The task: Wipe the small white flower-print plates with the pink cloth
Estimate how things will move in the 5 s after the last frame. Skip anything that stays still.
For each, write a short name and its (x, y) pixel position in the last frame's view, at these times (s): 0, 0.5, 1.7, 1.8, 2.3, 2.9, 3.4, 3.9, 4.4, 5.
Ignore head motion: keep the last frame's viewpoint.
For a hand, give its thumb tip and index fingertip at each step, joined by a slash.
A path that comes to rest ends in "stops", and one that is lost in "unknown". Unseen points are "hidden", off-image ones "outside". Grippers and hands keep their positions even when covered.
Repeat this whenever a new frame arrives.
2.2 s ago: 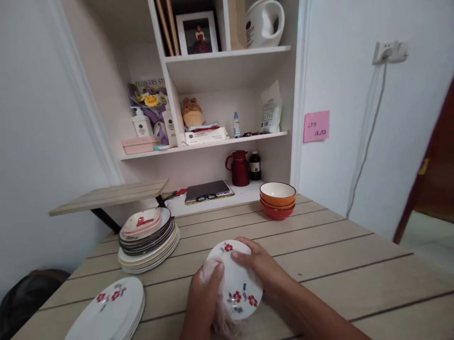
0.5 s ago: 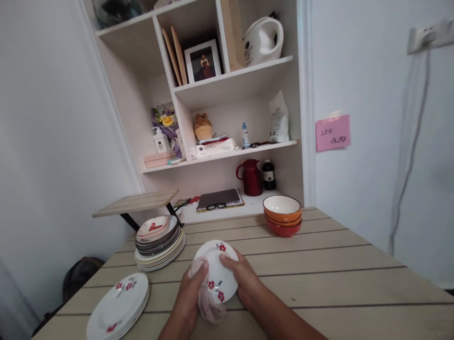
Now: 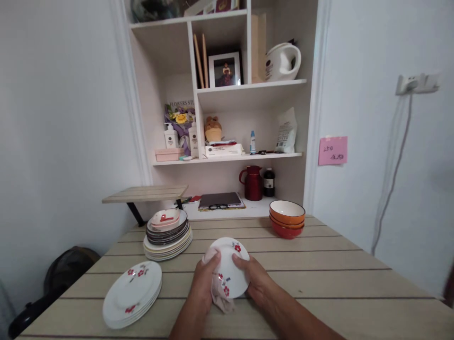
small white flower-print plate: (228, 267) (234, 260) (235, 264) (237, 260) (236, 269) (239, 277) (234, 269) (243, 282) (239, 262) (243, 275)
pink cloth: (217, 283) (231, 279) (226, 286) (228, 286) (222, 291) (224, 292) (224, 288) (225, 292) (230, 293) (227, 289)
left hand: (223, 253)/(224, 254) (226, 251)/(229, 253) (229, 257)/(227, 257) (232, 259)/(228, 257) (230, 259)/(229, 256) (232, 261)/(233, 260) (225, 257)/(227, 255) (233, 262)/(232, 258) (232, 258)/(235, 254) (237, 264)/(237, 263)
right hand: (231, 255)/(226, 253) (240, 251)/(232, 255) (244, 251)/(247, 247) (245, 250)/(250, 244) (243, 257)/(241, 247) (244, 253)/(244, 250) (245, 251)/(247, 247) (243, 261)/(239, 250) (248, 248)/(249, 240) (244, 253)/(242, 247)

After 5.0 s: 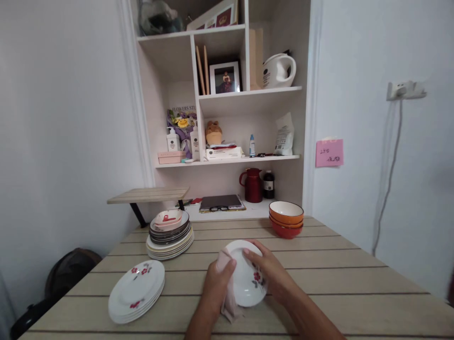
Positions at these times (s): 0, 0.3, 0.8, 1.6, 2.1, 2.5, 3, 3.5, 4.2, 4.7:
small white flower-print plate: (243, 272) (243, 268) (242, 260) (236, 264) (240, 271) (239, 263) (244, 275) (238, 265) (246, 275) (240, 263)
left hand: (237, 261)/(237, 261) (227, 253)/(230, 252) (229, 252)/(229, 251) (226, 254)/(226, 253) (231, 255)/(230, 256) (231, 254)/(228, 254) (233, 257)/(231, 257) (231, 254)/(231, 253) (239, 259)/(235, 255) (230, 251)/(230, 248)
right hand: (244, 250)/(242, 245) (246, 248)/(246, 246) (249, 244)/(251, 242) (242, 250)/(243, 242) (244, 249)/(244, 247) (249, 246)/(250, 241) (244, 255)/(243, 247) (246, 246)/(247, 246) (246, 254)/(245, 246) (248, 246)/(249, 241)

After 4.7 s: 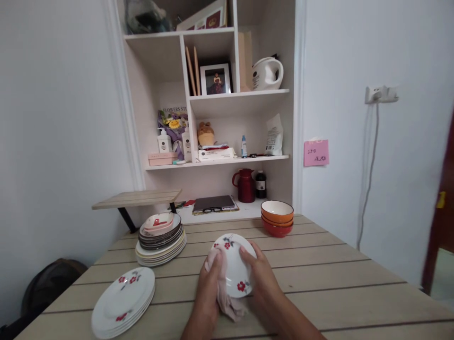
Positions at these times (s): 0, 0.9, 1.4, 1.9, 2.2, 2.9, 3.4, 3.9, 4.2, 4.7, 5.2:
small white flower-print plate: (233, 265) (234, 272) (232, 261) (235, 270) (234, 258) (233, 264) (243, 278) (235, 263) (231, 267) (239, 277) (230, 263)
left hand: (223, 254)/(224, 250) (227, 258)/(227, 252) (226, 257)/(224, 251) (228, 258)/(225, 253) (229, 256)/(227, 251) (225, 256)/(222, 254) (237, 271)/(231, 262) (230, 259)/(227, 254) (225, 256)/(220, 253) (230, 258)/(227, 255) (224, 255)/(221, 250)
right hand: (241, 248)/(242, 243) (237, 251)/(239, 248) (239, 250)/(241, 241) (238, 250)/(239, 249) (242, 246)/(244, 242) (239, 252)/(235, 242) (241, 255)/(239, 250) (242, 248)/(244, 243) (239, 252)/(241, 242) (239, 251)/(243, 252) (240, 248)/(243, 248)

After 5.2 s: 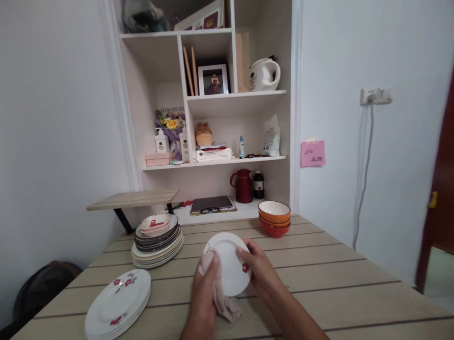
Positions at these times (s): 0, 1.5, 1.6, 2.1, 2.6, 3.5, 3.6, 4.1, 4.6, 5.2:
small white flower-print plate: (227, 264) (231, 269) (232, 264) (236, 275) (230, 265) (230, 272) (229, 267) (224, 265) (231, 276) (229, 260)
left hand: (221, 257)/(218, 252) (224, 259)/(224, 255) (227, 260)/(225, 255) (229, 262)/(225, 256) (226, 258)/(225, 254) (224, 259)/(223, 254) (225, 260)/(224, 253) (219, 256)/(219, 252) (225, 260)/(225, 260) (225, 258)/(225, 255)
right hand: (237, 250)/(240, 249) (237, 250)/(239, 246) (240, 248)/(242, 244) (237, 253)/(240, 236) (238, 248)/(240, 244) (234, 252)/(234, 247) (236, 250)/(237, 243) (232, 257)/(230, 246) (232, 258)/(232, 249) (235, 250)/(237, 242)

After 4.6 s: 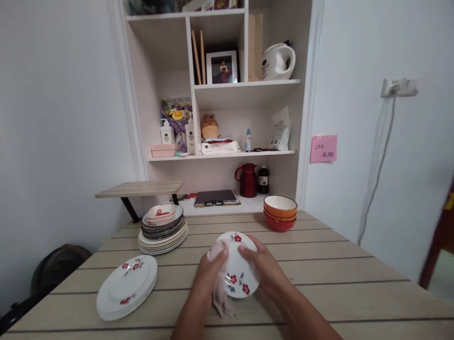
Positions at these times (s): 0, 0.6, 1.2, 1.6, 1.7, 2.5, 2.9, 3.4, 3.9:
small white flower-print plate: (236, 264) (234, 249) (238, 265) (230, 253) (228, 255) (237, 265) (235, 256) (233, 254) (240, 267)
pink cloth: (220, 280) (228, 276) (223, 280) (222, 275) (218, 275) (222, 278) (224, 273) (223, 273) (225, 280)
left hand: (230, 249)/(230, 249) (231, 247)/(230, 244) (235, 253)/(233, 251) (227, 246)/(224, 243) (224, 246)/(221, 242) (232, 249)/(229, 246) (229, 245)/(227, 240) (228, 247)/(225, 242) (234, 251)/(233, 246)

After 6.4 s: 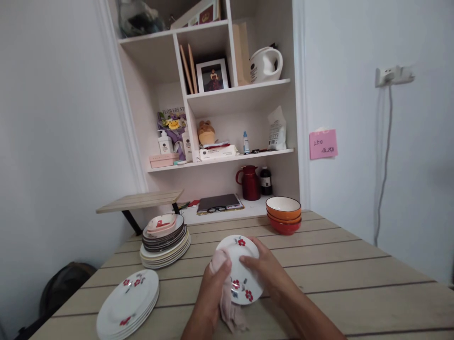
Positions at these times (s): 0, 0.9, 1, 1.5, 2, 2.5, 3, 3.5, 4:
small white flower-print plate: (240, 269) (238, 268) (240, 268) (239, 260) (240, 269) (240, 262) (233, 259) (240, 252) (243, 245)
pink cloth: (226, 291) (222, 288) (223, 287) (232, 287) (223, 288) (231, 289) (223, 282) (233, 278) (237, 284)
left hand: (233, 260)/(232, 256) (227, 254)/(226, 248) (228, 255)/(229, 248) (234, 255)/(232, 248) (231, 258)/(231, 252) (234, 257)/(233, 250) (230, 255)/(225, 248) (230, 262)/(220, 247) (229, 259)/(230, 257)
right hand: (241, 259)/(241, 243) (240, 255)/(241, 240) (238, 255)/(239, 241) (245, 245)/(251, 237) (241, 252)/(240, 244) (244, 246)/(248, 238) (237, 252)/(237, 241) (245, 247)/(244, 243) (249, 242)/(250, 235)

